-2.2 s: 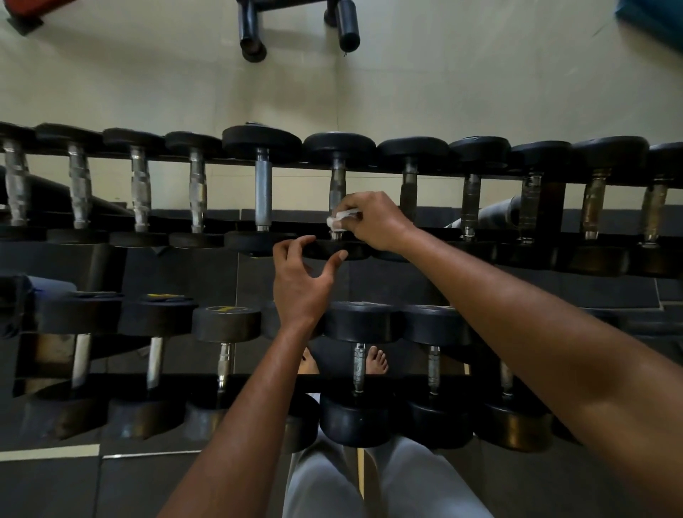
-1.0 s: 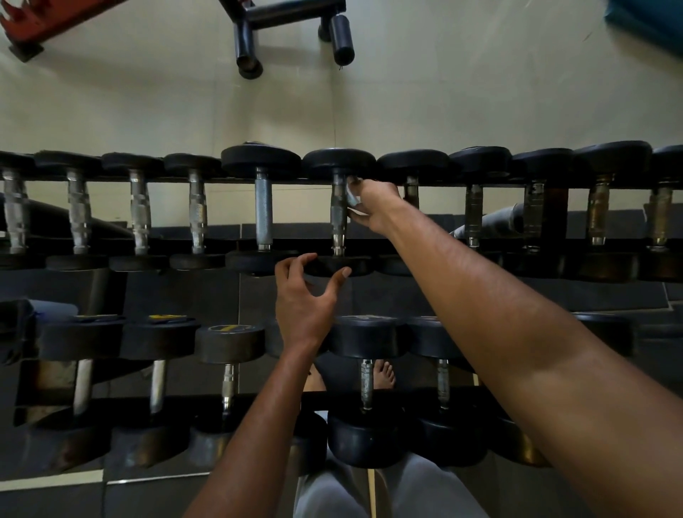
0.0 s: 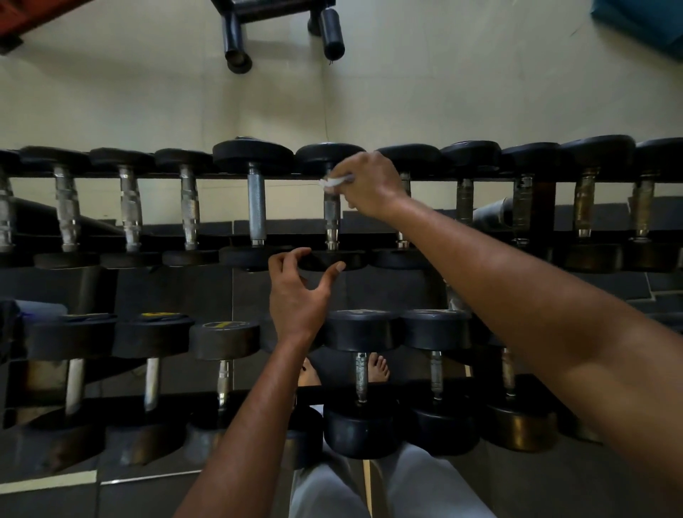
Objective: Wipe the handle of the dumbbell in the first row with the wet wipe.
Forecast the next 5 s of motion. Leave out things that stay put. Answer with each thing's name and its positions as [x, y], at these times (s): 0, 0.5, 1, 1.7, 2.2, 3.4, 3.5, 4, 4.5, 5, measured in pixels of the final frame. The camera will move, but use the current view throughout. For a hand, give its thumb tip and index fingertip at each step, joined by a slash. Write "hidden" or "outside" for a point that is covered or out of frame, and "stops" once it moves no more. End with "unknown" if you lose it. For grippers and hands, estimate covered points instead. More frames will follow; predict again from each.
white wet wipe: [335, 183] [316, 191] [317, 239] [356, 218] [346, 206] [342, 238] [348, 224] [343, 185] [344, 237] [314, 180]
left hand: [342, 265]/[312, 252] [340, 264]/[309, 251] [340, 263]/[307, 252] [355, 263]/[305, 259] [349, 263]/[316, 263] [342, 266]/[305, 263] [341, 267]/[305, 264] [340, 266]/[305, 263] [339, 268]/[302, 264] [332, 267]/[325, 276]
right hand: [331, 185]/[329, 177] [330, 185]/[310, 181] [321, 239]/[315, 238] [350, 213]/[351, 206] [348, 208]/[345, 200] [343, 240]/[340, 235] [343, 220]/[347, 219] [336, 177]/[340, 178] [336, 241]/[342, 238] [332, 175]/[307, 173]

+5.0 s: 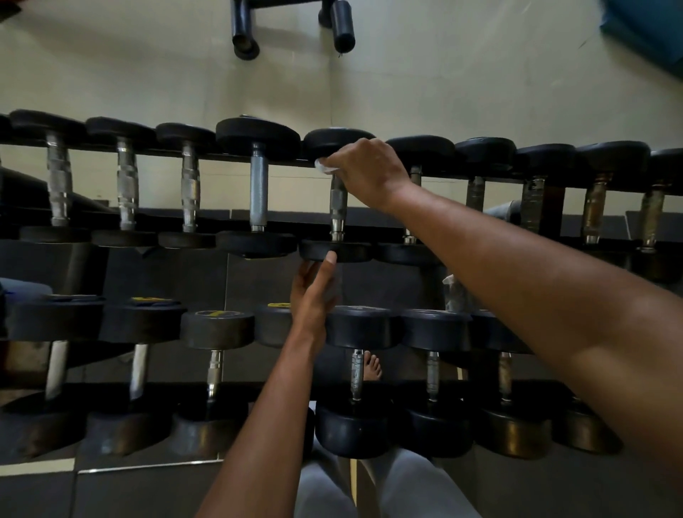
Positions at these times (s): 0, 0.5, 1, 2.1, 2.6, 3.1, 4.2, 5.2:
white wet wipe: [324, 167] [323, 201] [338, 221] [405, 231] [425, 231] [428, 230] [424, 172] [427, 184]
left hand: [338, 258]/[329, 268] [328, 252]/[323, 257] [339, 258]/[338, 284] [439, 261]/[398, 240] stops
right hand: [344, 162]/[318, 159] [323, 201]/[319, 198] [336, 221]/[337, 213] [409, 230]/[406, 229] [421, 238]/[425, 236] [423, 236]/[426, 236] [422, 164]/[423, 176] [427, 170]/[426, 173]

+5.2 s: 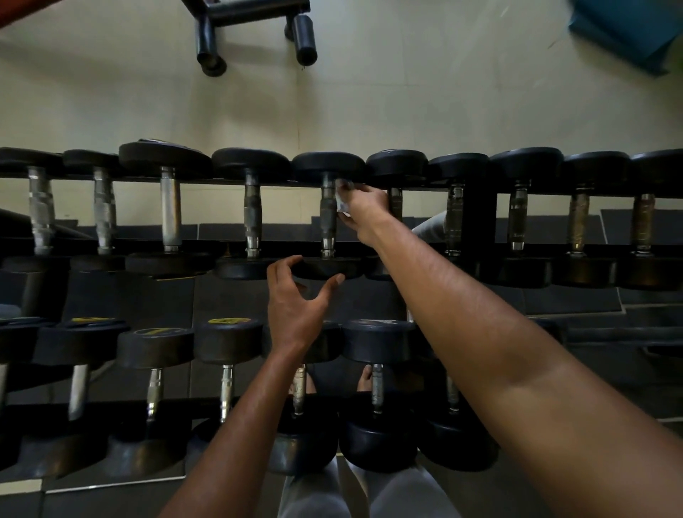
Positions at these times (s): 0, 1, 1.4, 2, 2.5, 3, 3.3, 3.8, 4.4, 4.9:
white wet wipe: [341, 199] [320, 188] [308, 192] [309, 236] [337, 227] [341, 210] [333, 199] [328, 191] [331, 246] [341, 241]
left hand: [340, 276]/[301, 256] [341, 276]/[301, 258] [338, 275]/[298, 257] [338, 277]/[298, 258] [351, 279]/[302, 277] [338, 268]/[320, 269] [336, 265]/[326, 273] [340, 273]/[304, 268] [331, 273]/[302, 257] [332, 273]/[301, 257]
right hand: [338, 185]/[340, 187] [318, 191]/[321, 182] [333, 181]/[319, 188] [316, 238]/[320, 234] [331, 226]/[337, 222] [334, 207]/[335, 206] [336, 199]/[335, 198] [335, 188]/[334, 193] [329, 247]/[330, 243] [340, 235]/[347, 234]

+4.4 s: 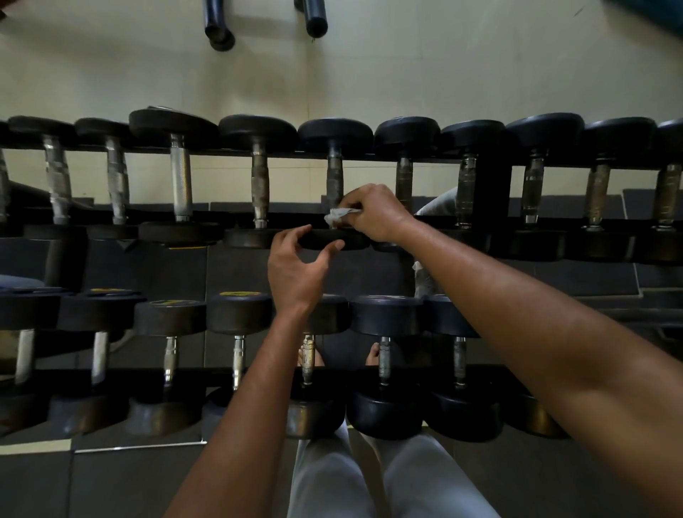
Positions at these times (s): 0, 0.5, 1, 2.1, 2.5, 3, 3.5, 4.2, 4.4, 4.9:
white wet wipe: [339, 216] [349, 212] [351, 160] [317, 218] [330, 210] [437, 204] [401, 216] [416, 214] [417, 214] [413, 175]
left hand: [339, 241]/[310, 226] [340, 241]/[310, 226] [339, 242]/[311, 227] [340, 242]/[308, 228] [339, 244]/[308, 230] [429, 243]/[392, 232] [424, 245]/[392, 234] stops
right hand: [337, 217]/[339, 213] [349, 206]/[356, 205] [345, 154]/[351, 158] [323, 216]/[328, 215] [326, 212]/[332, 208] [431, 203]/[425, 197] [400, 212]/[394, 212] [415, 223]/[417, 218] [411, 220]/[416, 216] [410, 168]/[414, 179]

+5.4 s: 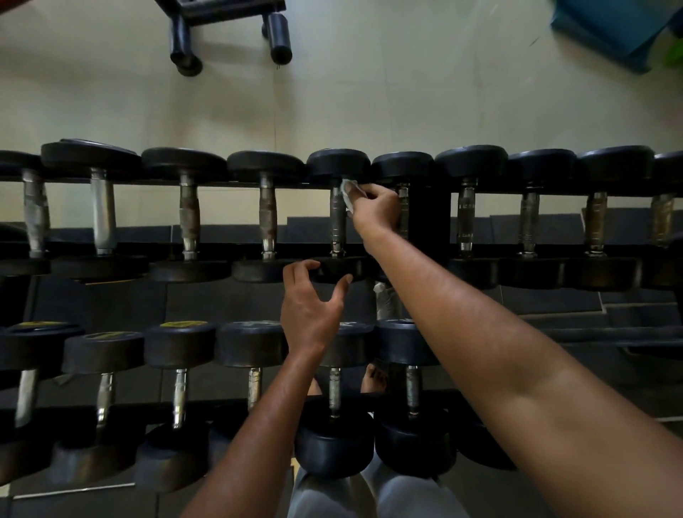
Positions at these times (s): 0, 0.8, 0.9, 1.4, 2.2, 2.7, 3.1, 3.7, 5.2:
white wet wipe: [350, 192] [353, 242] [353, 240] [320, 194] [347, 226] [349, 215] [349, 202] [347, 190] [353, 192]
left hand: [349, 276]/[318, 265] [350, 277]/[318, 265] [349, 276]/[318, 266] [348, 275]/[316, 266] [353, 272]/[313, 282] [355, 275]/[336, 271] [359, 270]/[330, 271] [347, 273]/[321, 263] [347, 267]/[321, 259]
right hand: [345, 184]/[347, 193] [342, 247]/[352, 245] [343, 244]/[352, 240] [346, 183]/[333, 194] [340, 225]/[341, 219] [346, 211]/[346, 206] [351, 203]/[349, 197] [353, 191]/[341, 179] [347, 184]/[352, 187]

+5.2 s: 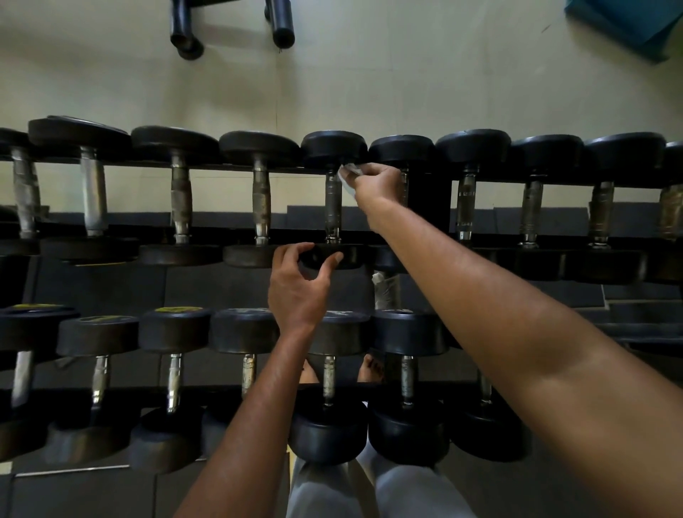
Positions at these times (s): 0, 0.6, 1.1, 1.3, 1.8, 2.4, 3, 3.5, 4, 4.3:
white wet wipe: [348, 177] [316, 181] [317, 227] [319, 231] [427, 226] [410, 236] [395, 235] [408, 234] [404, 235] [407, 182]
left hand: [340, 254]/[313, 246] [334, 259]/[307, 266] [335, 259]/[309, 263] [331, 258]/[318, 276] [412, 265]/[388, 251] [411, 266]/[382, 255] [410, 266]/[379, 260] stops
right hand: [342, 168]/[348, 172] [341, 165]/[331, 178] [318, 223]/[312, 217] [315, 234]/[317, 226] [420, 226]/[420, 216] [410, 237]/[403, 229] [392, 239]/[393, 236] [402, 239]/[407, 234] [400, 240]/[399, 235] [403, 181]/[409, 186]

